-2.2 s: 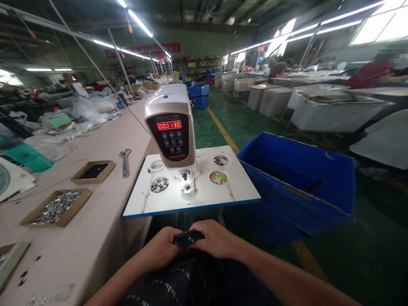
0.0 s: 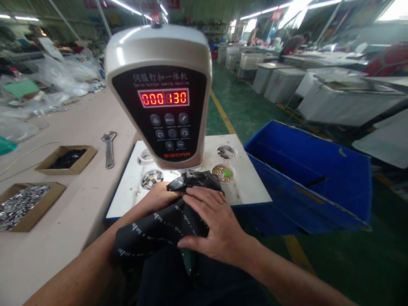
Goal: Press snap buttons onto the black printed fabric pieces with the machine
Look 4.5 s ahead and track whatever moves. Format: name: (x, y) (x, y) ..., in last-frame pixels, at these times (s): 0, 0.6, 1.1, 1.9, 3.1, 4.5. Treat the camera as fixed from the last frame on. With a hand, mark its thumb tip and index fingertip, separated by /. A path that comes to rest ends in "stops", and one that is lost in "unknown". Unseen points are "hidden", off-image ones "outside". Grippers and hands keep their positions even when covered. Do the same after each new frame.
black printed fabric piece: (171, 219) (176, 238) (184, 250) (179, 228) (186, 217) (188, 213)
left hand: (182, 196)/(180, 196) (184, 213)/(186, 212) (184, 218)/(184, 219) (184, 189)/(185, 189) (184, 184)/(187, 180) (175, 185)/(181, 184)
right hand: (183, 238)/(185, 202) (192, 213)/(188, 204) (190, 212)/(190, 208) (188, 191)/(190, 191) (189, 181)/(185, 176) (193, 180)/(185, 182)

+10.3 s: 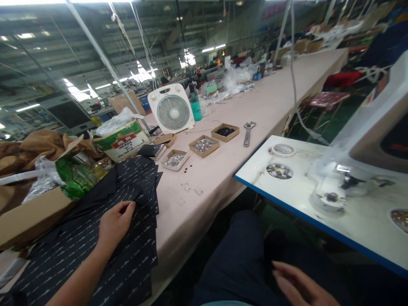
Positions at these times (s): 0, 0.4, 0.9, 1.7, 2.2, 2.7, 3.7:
black printed fabric piece: (112, 242) (186, 245) (241, 260) (285, 254) (290, 274) (286, 295) (269, 287)
left hand: (134, 204)/(133, 206) (202, 201)/(197, 201) (256, 229)/(276, 182) (243, 193)/(240, 195) (251, 202)/(254, 184) (274, 241)/(275, 227) (263, 235)/(263, 237)
right hand: (260, 271)/(256, 255) (201, 235)/(198, 221) (254, 221)/(255, 222) (303, 237)/(298, 223) (301, 222)/(292, 215) (287, 232)/(280, 219) (276, 239)/(271, 236)

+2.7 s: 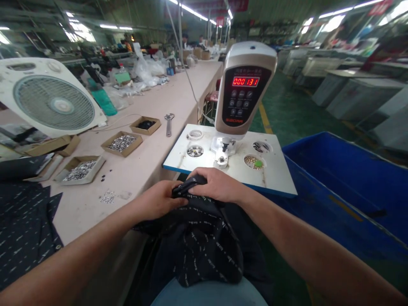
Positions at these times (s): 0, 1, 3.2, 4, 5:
black printed fabric piece: (198, 234) (189, 237) (161, 216) (187, 253) (206, 271)
left hand: (187, 202)/(189, 191) (181, 202)/(184, 203) (185, 220)/(182, 220) (181, 243)/(190, 238) (196, 253)/(201, 253)
right hand: (193, 191)/(189, 184) (190, 200)/(188, 200) (111, 165)/(110, 167) (194, 239)/(192, 238) (210, 247)/(205, 249)

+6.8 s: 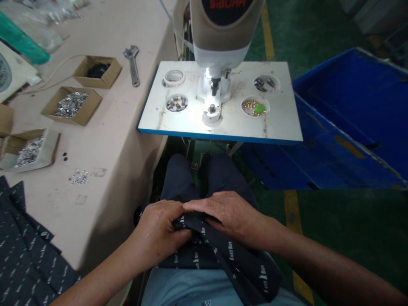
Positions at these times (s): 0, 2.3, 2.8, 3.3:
black printed fabric piece: (210, 248) hidden hidden (188, 198)

